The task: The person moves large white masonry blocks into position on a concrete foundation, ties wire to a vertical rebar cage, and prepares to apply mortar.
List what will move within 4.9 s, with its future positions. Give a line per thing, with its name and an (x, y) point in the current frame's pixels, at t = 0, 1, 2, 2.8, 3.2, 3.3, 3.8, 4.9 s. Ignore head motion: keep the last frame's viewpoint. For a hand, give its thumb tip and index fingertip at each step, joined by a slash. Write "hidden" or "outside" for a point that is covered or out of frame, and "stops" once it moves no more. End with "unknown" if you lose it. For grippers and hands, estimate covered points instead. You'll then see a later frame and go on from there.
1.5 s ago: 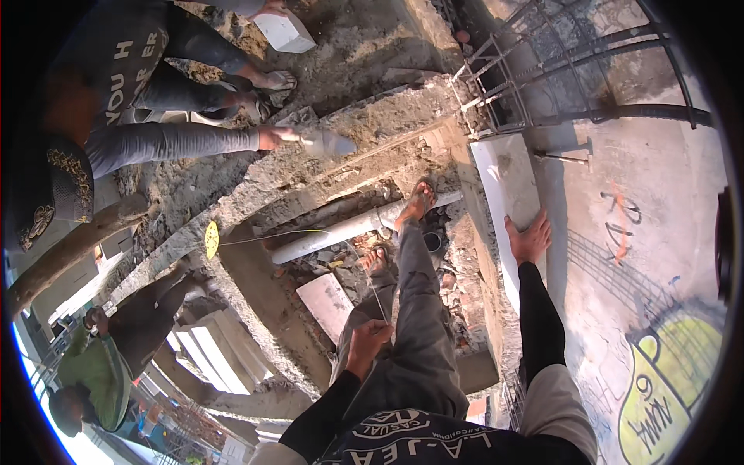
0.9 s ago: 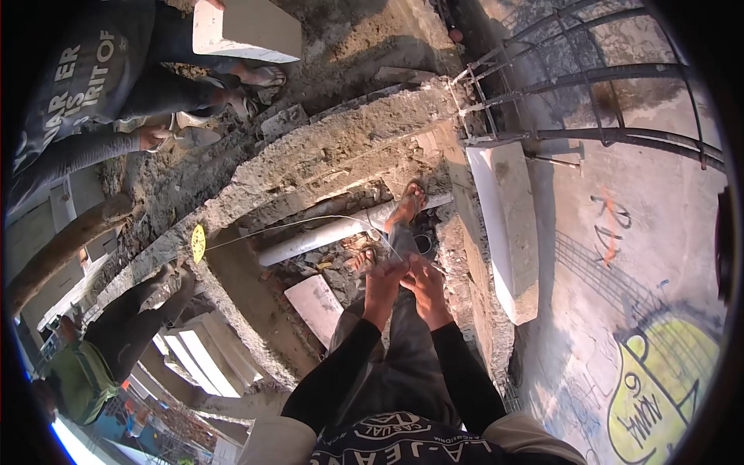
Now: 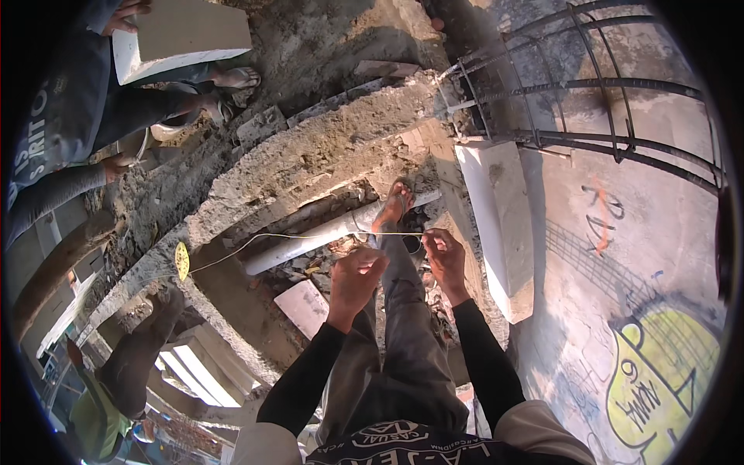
thin mason's string line: (337, 235) (341, 183) (367, 150) (363, 147) (348, 153) (357, 150) (373, 141) (363, 154)
left hand: (382, 259)/(378, 248) (426, 131)/(424, 133) (452, 116)/(454, 103) (447, 103)/(440, 102) (428, 127)/(423, 126) (433, 108)/(429, 109) (458, 103)/(458, 108) (457, 93)/(459, 101)
right hand: (423, 238)/(422, 234) (441, 148)/(439, 146) (456, 115)/(450, 110) (443, 115)/(447, 112) (452, 127)/(460, 124) (449, 122)/(460, 119) (468, 113)/(456, 106) (464, 132)/(459, 128)

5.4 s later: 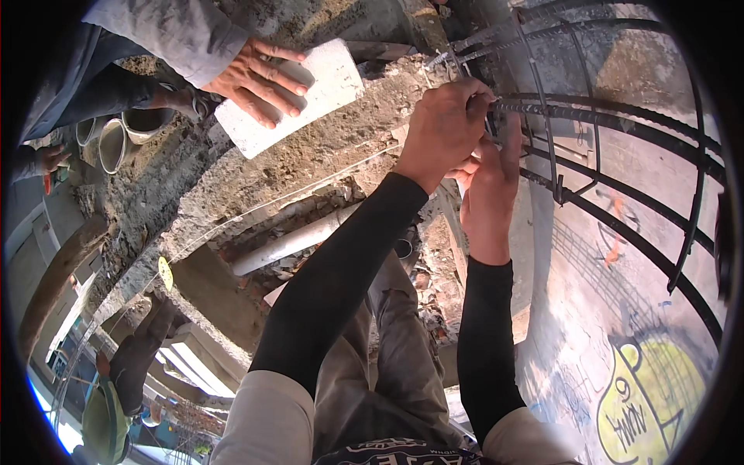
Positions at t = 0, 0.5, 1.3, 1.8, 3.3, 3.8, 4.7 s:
thin mason's string line: (337, 172) (325, 153) (315, 160) (318, 179) (300, 203) (281, 194) (313, 167)
left hand: (482, 99)/(480, 97) (471, 104)/(478, 98) (469, 107)/(477, 98) (469, 116)/(458, 119) (453, 113)/(453, 123) (460, 117)/(455, 121) (445, 105)/(453, 101)
right hand: (481, 138)/(497, 117) (483, 114)/(477, 103) (485, 115)/(481, 105) (429, 174)/(437, 166) (464, 118)/(447, 119) (490, 133)/(476, 135) (484, 166)/(466, 166)

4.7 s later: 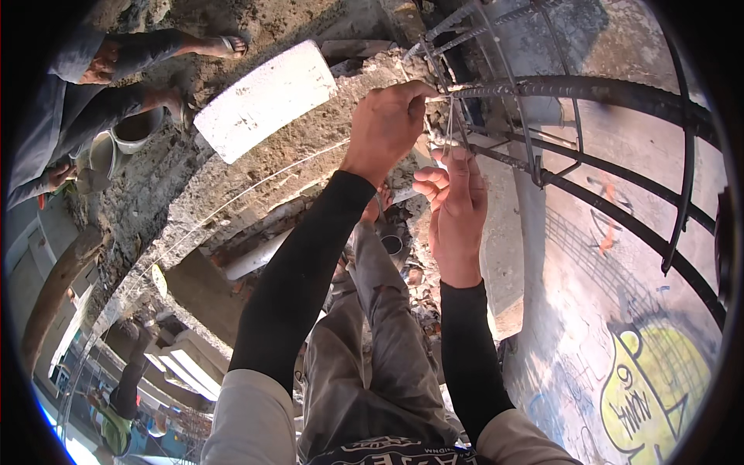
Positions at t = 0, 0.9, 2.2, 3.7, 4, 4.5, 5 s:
thin mason's string line: (291, 165) (309, 171) (282, 167) (284, 157) (284, 158) (285, 160) (282, 144)
left hand: (422, 95)/(430, 91) (443, 95)/(436, 100) (437, 101)/(433, 105) (429, 96)/(432, 81) (433, 96)/(435, 90) (434, 97)/(431, 92) (438, 87)/(435, 85)
right hand: (463, 153)/(445, 155) (486, 134)/(473, 109) (419, 114)/(421, 111) (442, 104)/(444, 104) (443, 105)/(442, 102) (442, 109)/(438, 104) (463, 109)/(448, 112)

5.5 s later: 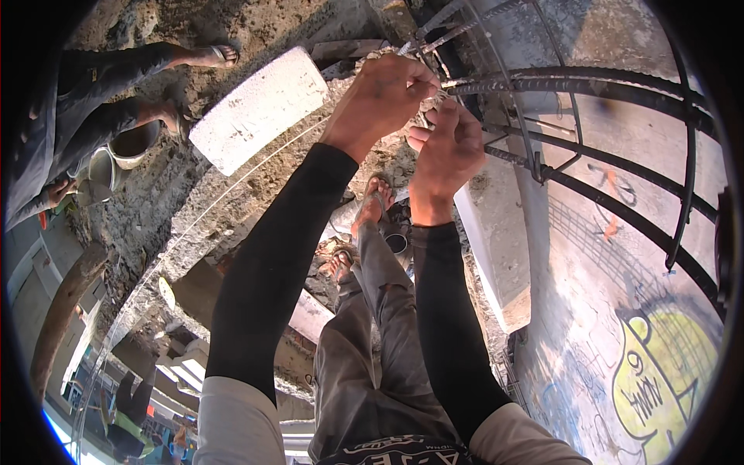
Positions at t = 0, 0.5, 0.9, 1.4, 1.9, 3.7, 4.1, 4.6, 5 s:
thin mason's string line: (279, 150) (260, 127) (275, 160) (270, 189) (291, 204) stops
large white masonry block: (498, 234) (498, 234) (498, 234) (498, 234) (498, 234) (493, 240) (484, 242) (479, 239) (471, 239)
left hand: (433, 85)/(431, 82) (428, 73)/(425, 65) (428, 87)/(421, 79) (437, 94)/(438, 89) (399, 266)/(385, 231) (472, 130)/(405, 123) (467, 126)/(403, 123) (463, 124)/(392, 115) (456, 125)/(389, 121)
right hand: (449, 102)/(444, 101) (449, 130)/(444, 131) (443, 154)/(447, 149) (496, 260)/(531, 244) (475, 248)/(521, 223) (483, 315)/(514, 290) stops

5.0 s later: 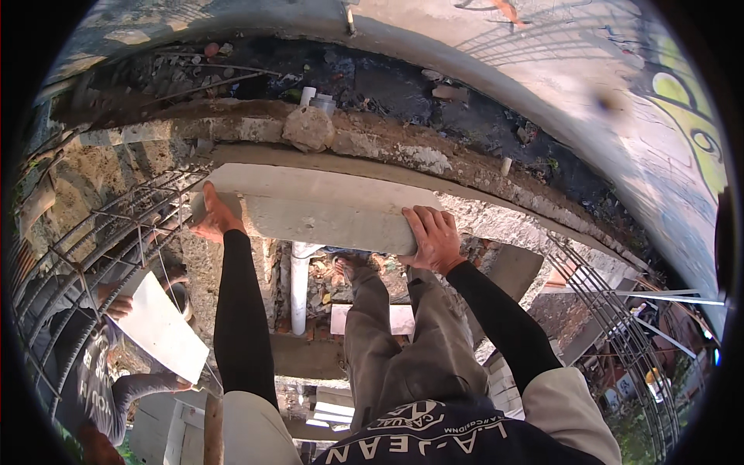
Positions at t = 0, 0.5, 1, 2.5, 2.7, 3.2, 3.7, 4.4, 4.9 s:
large white masonry block: (316, 209) (333, 201) (379, 214) stops
left hand: (211, 182)/(198, 219) (204, 170)/(186, 191) (328, 343)/(317, 322) (457, 354)/(456, 344) (467, 343)/(461, 327) (499, 333)/(486, 329) (496, 288)/(485, 271) (533, 353)/(528, 342) (550, 368)/(545, 359)
right hand: (404, 255)/(407, 208) (386, 256)/(405, 208) (424, 378)/(413, 371) (469, 378)/(466, 371) (458, 383)/(452, 377) (426, 381)/(420, 373) (463, 373)/(454, 366) (509, 362)/(503, 358) (516, 332)/(514, 332)

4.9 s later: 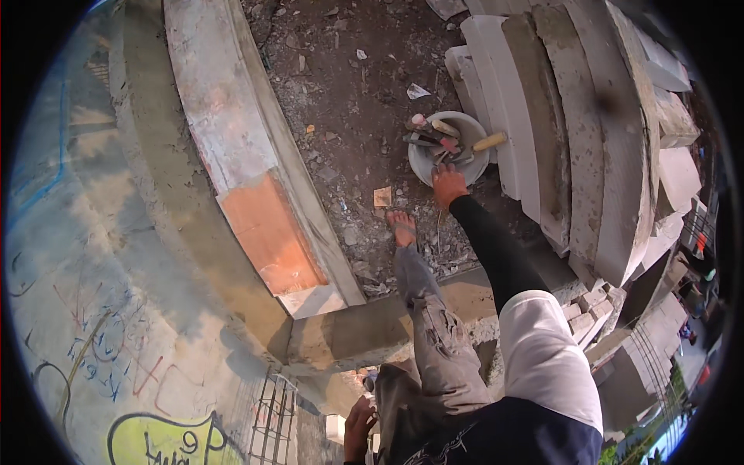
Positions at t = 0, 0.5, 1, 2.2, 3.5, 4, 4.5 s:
wooden stick wound with string: hidden hidden hidden (349, 455) (355, 459) (368, 454) (398, 454)
left hand: (368, 410)/(365, 398) (382, 399)/(383, 391) (387, 394)/(388, 387) (367, 462)/(342, 447) (354, 461)/(356, 454) (364, 458)/(365, 449) (389, 456)/(393, 452)
right hand: (435, 180)/(439, 174) (439, 159)/(449, 164) (443, 153)/(454, 156) (348, 461)/(347, 450) outside (314, 453)/(302, 437) (327, 457)/(327, 451)

